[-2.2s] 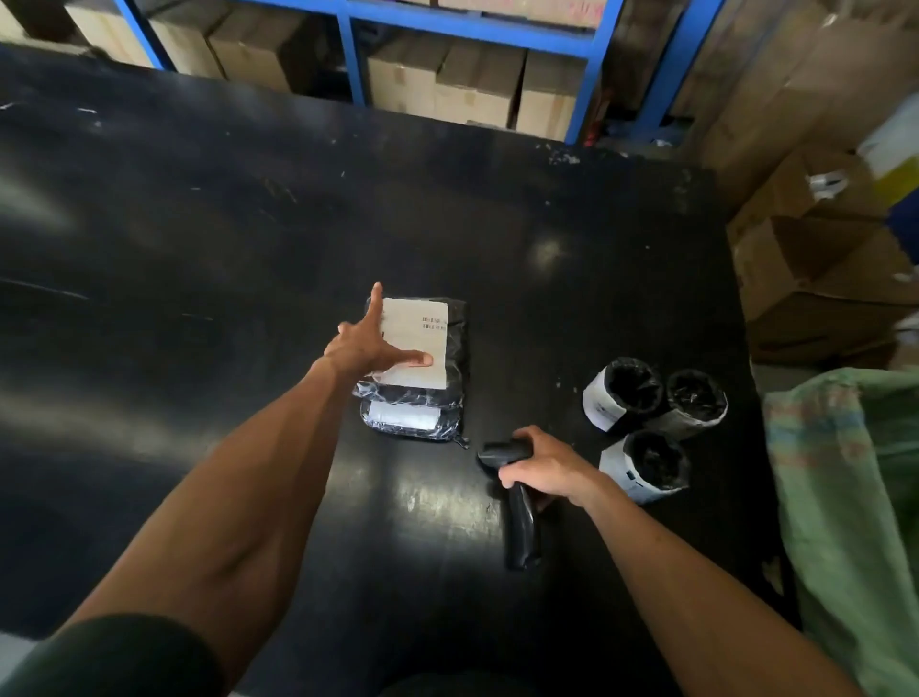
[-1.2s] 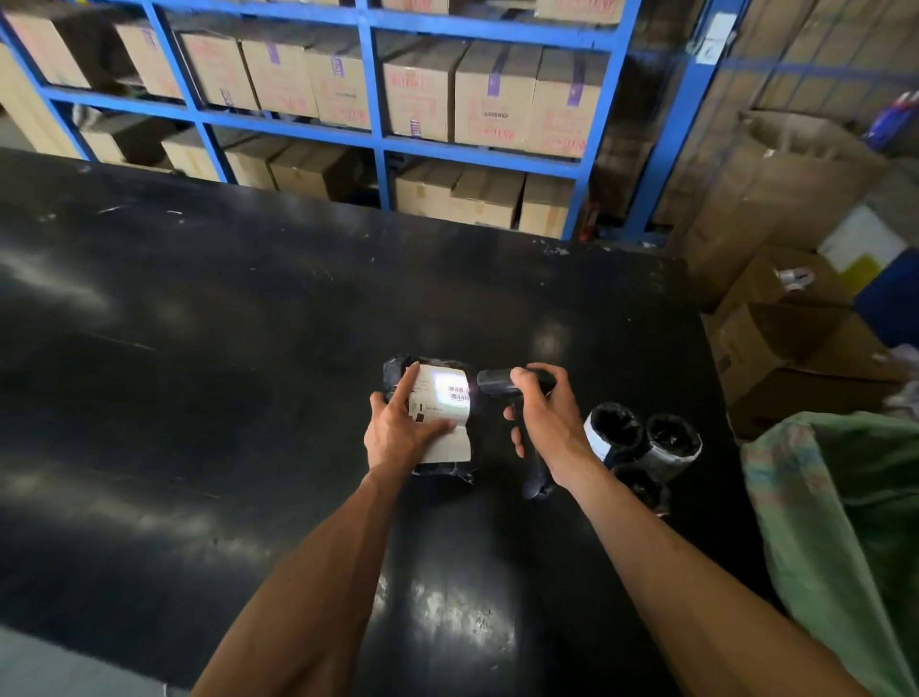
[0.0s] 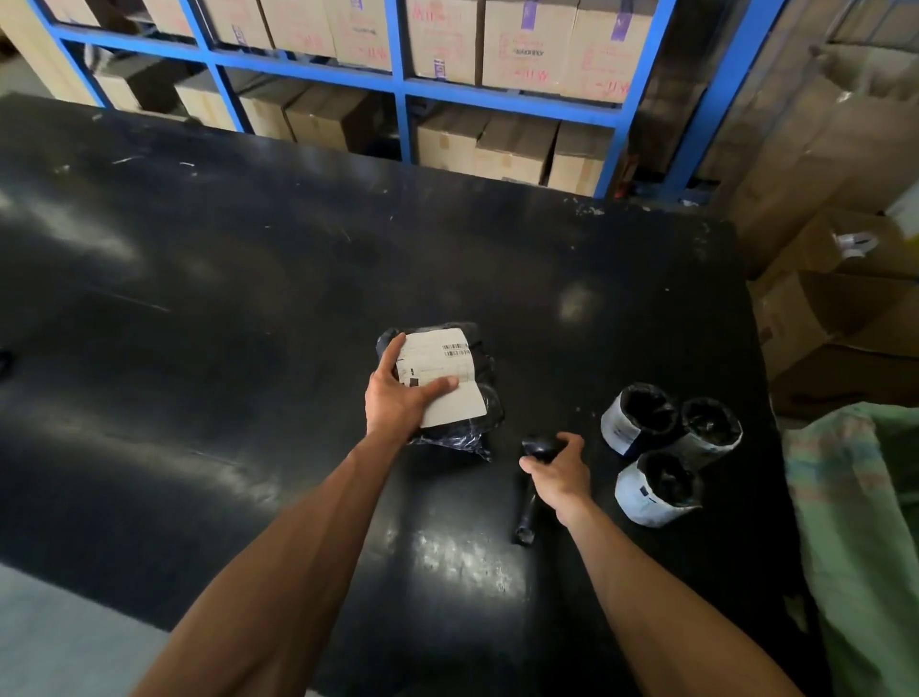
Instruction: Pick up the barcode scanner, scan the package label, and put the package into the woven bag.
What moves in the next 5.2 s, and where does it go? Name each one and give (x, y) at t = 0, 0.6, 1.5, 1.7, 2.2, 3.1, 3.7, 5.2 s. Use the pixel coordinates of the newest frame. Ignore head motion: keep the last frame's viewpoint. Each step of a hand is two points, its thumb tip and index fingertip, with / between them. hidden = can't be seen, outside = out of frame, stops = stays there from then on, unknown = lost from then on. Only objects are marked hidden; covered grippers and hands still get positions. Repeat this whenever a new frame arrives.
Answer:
flat black package with white label: (439, 378) (502, 387) outside outside outside (848, 516) (850, 518) hidden
flat black package with white label: (452, 435) (452, 435) (452, 435) (452, 435) (452, 435) (452, 435) (452, 435) (449, 397)
left hand: (457, 382)/(409, 339) (523, 396)/(482, 337) (889, 432)/(845, 431) outside/(908, 435) outside/(876, 425) (913, 481)/(864, 415) outside/(879, 420) (470, 403)/(439, 375)
right hand: (524, 462)/(555, 441) (585, 411)/(600, 397) outside outside outside (824, 520)/(853, 484) (855, 537)/(869, 513) (544, 450)/(568, 423)

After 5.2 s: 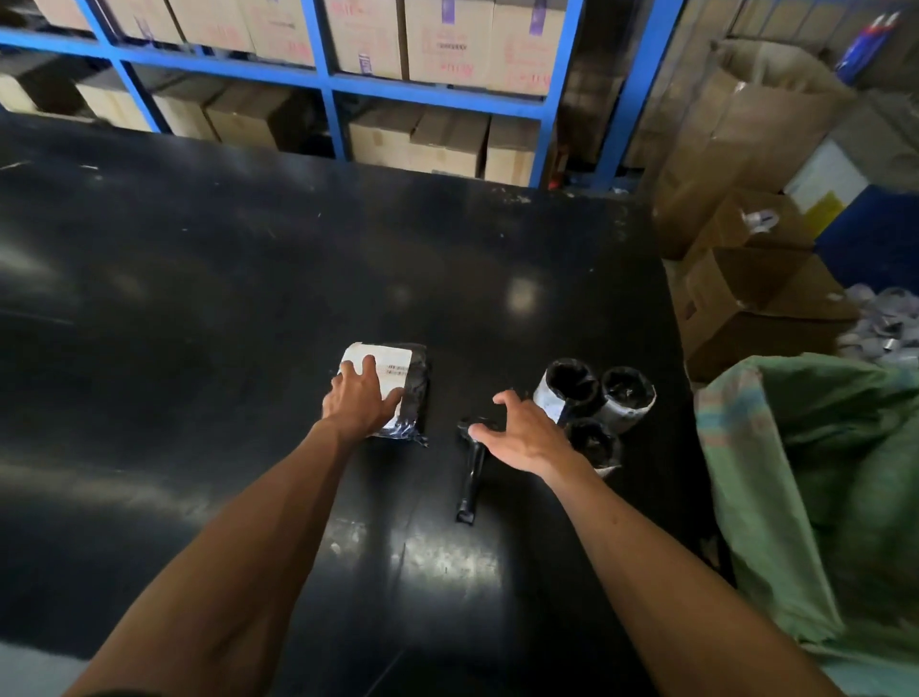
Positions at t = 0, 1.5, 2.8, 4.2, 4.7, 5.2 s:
black handheld barcode scanner: (472, 467) (476, 403) (526, 535) (541, 529) stops
flat black package with white label: (383, 388) (392, 403) (406, 433) (896, 508) (779, 567) (780, 578)
left hand: (400, 390)/(368, 366) (413, 405)/(372, 350) (430, 424)/(369, 378) (858, 437)/(792, 399) unknown
right hand: (470, 427)/(496, 401) (459, 386)/(462, 359) (512, 504)/(540, 483) outside (820, 528)/(804, 505) (779, 546)/(811, 503)

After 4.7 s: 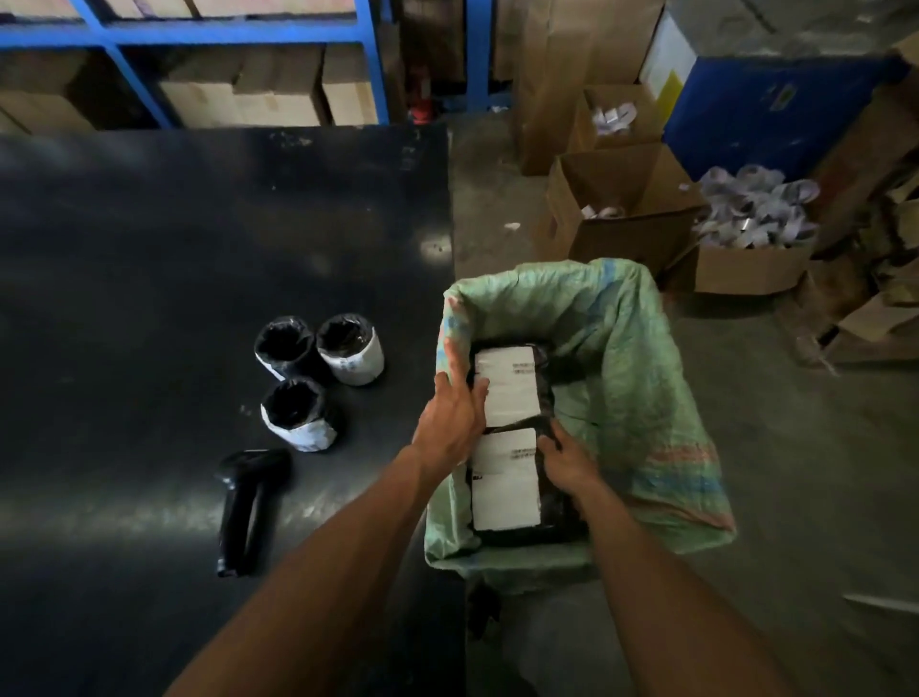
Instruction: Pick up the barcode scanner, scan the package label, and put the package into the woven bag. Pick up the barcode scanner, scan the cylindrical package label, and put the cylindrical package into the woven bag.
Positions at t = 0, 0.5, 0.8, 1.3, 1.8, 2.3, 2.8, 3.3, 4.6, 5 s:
black handheld barcode scanner: (241, 503) (241, 503) (241, 503) (241, 503) (241, 503) (241, 503) (228, 505) (238, 502) (61, 408) (34, 420)
black cylindrical package with white label: (299, 414) (299, 414) (299, 414) (299, 414) (299, 414) (299, 414) (296, 422) (296, 413) (127, 354) (122, 355)
right hand: (544, 436)/(544, 415) (513, 461)/(552, 412) (481, 485)/(514, 424) (475, 475)/(510, 418) (517, 447)/(530, 412) (384, 395)/(385, 373) (208, 505)/(269, 448) (210, 493)/(253, 440) (103, 339)/(122, 329) (81, 345)/(122, 326)

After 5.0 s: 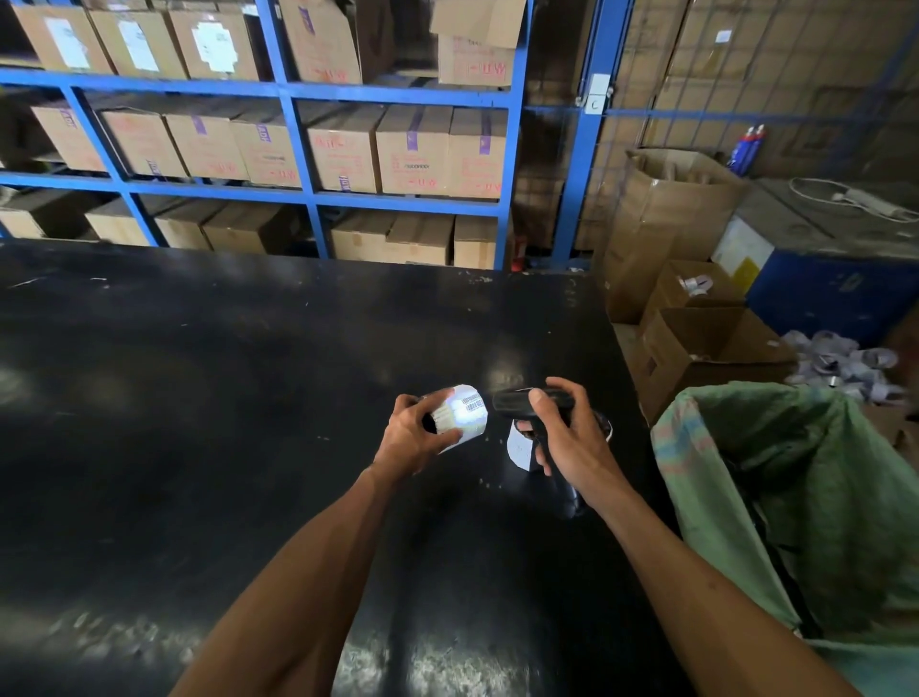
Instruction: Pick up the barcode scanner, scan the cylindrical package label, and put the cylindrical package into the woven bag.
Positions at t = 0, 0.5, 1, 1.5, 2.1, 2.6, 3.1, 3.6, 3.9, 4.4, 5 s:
black handheld barcode scanner: (546, 434) (577, 520) (606, 591) stops
black cylindrical package with white label: (457, 414) (460, 427) (488, 461) (623, 456) (826, 501) (762, 508) (740, 495) (752, 495) stops
left hand: (460, 434)/(450, 393) (465, 443)/(453, 404) (496, 476)/(485, 434) (651, 483)/(602, 430) (756, 455)/(704, 410) (712, 442)/(688, 395) (713, 441)/(683, 393) (723, 441)/(688, 394) (738, 445)/(695, 396) (648, 431)/(627, 407) (549, 452)/(555, 408)
right hand: (532, 392)/(539, 384) (560, 504)/(580, 473) (591, 570)/(624, 544) (635, 454)/(647, 458) (830, 488)/(861, 490) (758, 501)/(773, 494) (737, 492)/(754, 486) (760, 492)/(777, 490) (784, 482)/(792, 482) (749, 451)/(764, 443) (598, 534)/(630, 518)

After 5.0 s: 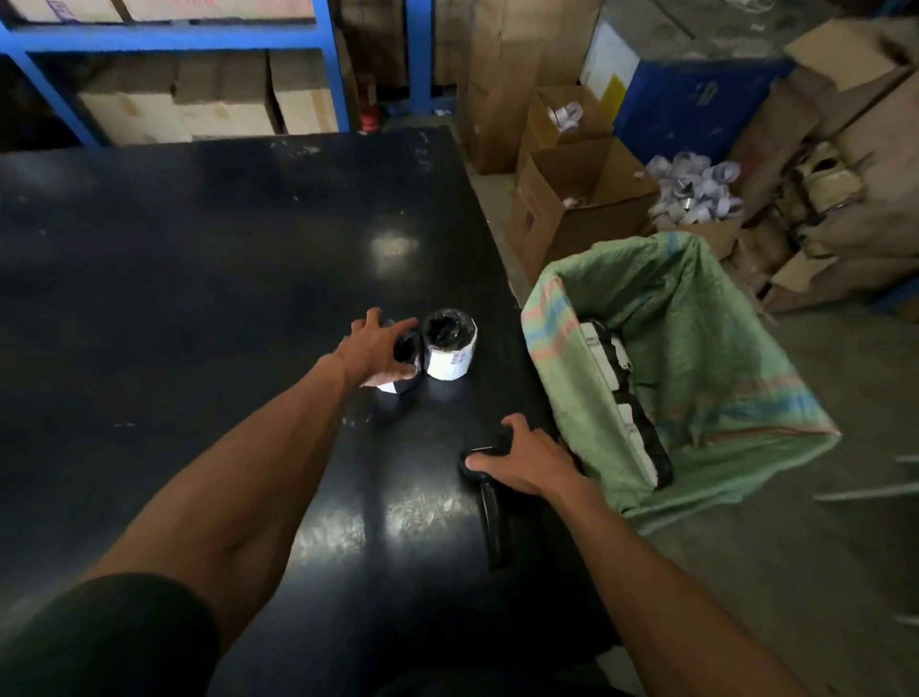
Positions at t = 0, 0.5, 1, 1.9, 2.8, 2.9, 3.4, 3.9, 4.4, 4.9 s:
black handheld barcode scanner: (488, 497) (485, 476) (444, 418) (411, 402) (458, 413) (472, 435) (495, 479) (482, 460) stops
black cylindrical package with white label: (398, 359) (370, 361) (334, 360) (328, 405) (346, 401) (356, 401) (395, 387) (551, 305) (675, 344) (638, 389)
left hand: (411, 376)/(411, 320) (373, 332)/(338, 329) (320, 343)/(332, 335) (306, 434)/(340, 379) (330, 436)/(349, 376) (339, 443)/(356, 383) (401, 428)/(388, 360) (550, 378)/(499, 298) (611, 313)/(559, 278) (589, 316)/(553, 275)
right hand: (469, 460)/(504, 422) (465, 466)/(467, 425) (422, 406)/(421, 364) (398, 432)/(386, 376) (432, 430)/(435, 373) (449, 436)/(464, 394) (471, 459)/(505, 421) (553, 301)/(579, 287) (665, 346)/(678, 317) (630, 395)/(647, 372)

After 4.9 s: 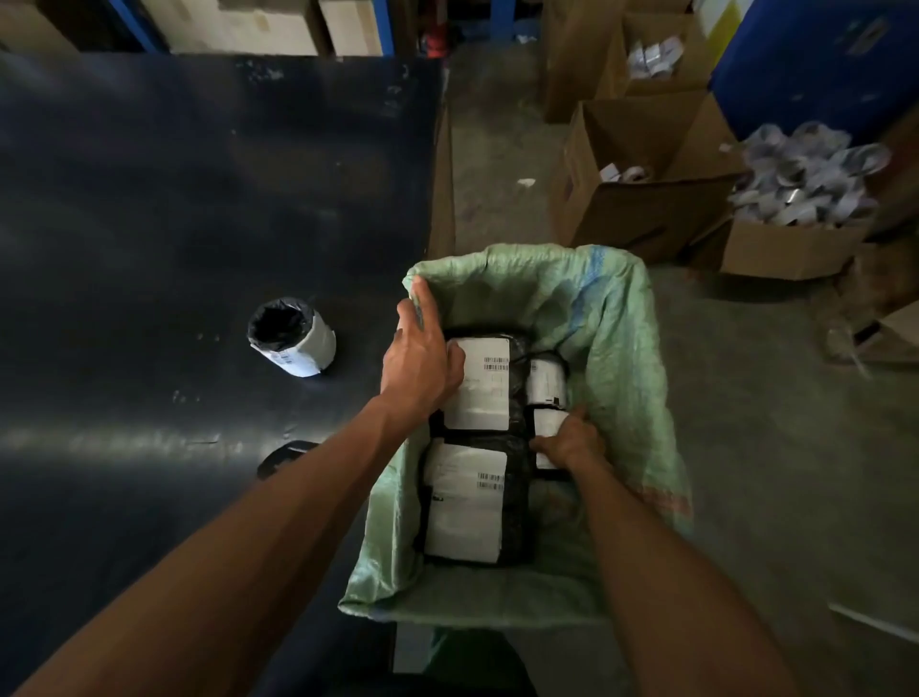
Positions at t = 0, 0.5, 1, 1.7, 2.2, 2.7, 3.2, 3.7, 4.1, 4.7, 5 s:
black handheld barcode scanner: (287, 458) (287, 458) (287, 458) (287, 458) (293, 500) (283, 482) (202, 405) (185, 403) (185, 403) (313, 462) (335, 485)
black cylindrical package with white label: (551, 437) (542, 418) (544, 430) (540, 440) stops
black cylindrical package with white label: (292, 336) (292, 336) (292, 336) (292, 336) (295, 343) (224, 342) (146, 345) (140, 342) (138, 341) (142, 362) (154, 384)
left hand: (451, 344)/(413, 282) (450, 347)/(416, 281) (458, 347)/(417, 282) (312, 350)/(319, 280) (268, 368)/(327, 328) (216, 364)/(221, 304) (147, 374)/(119, 319) (137, 369)/(111, 307) (137, 368)/(109, 307) (140, 391)/(116, 332) (150, 411)/(129, 353)
right hand: (530, 443)/(572, 419) (524, 431)/(564, 407) (536, 439)/(566, 420) (415, 346)/(448, 309) (231, 478)/(318, 427) (219, 468)/(270, 427) (124, 379)/(165, 351) (64, 374)/(119, 341) (66, 371)/(121, 341) (260, 446)/(310, 411) (288, 470)/(335, 437)

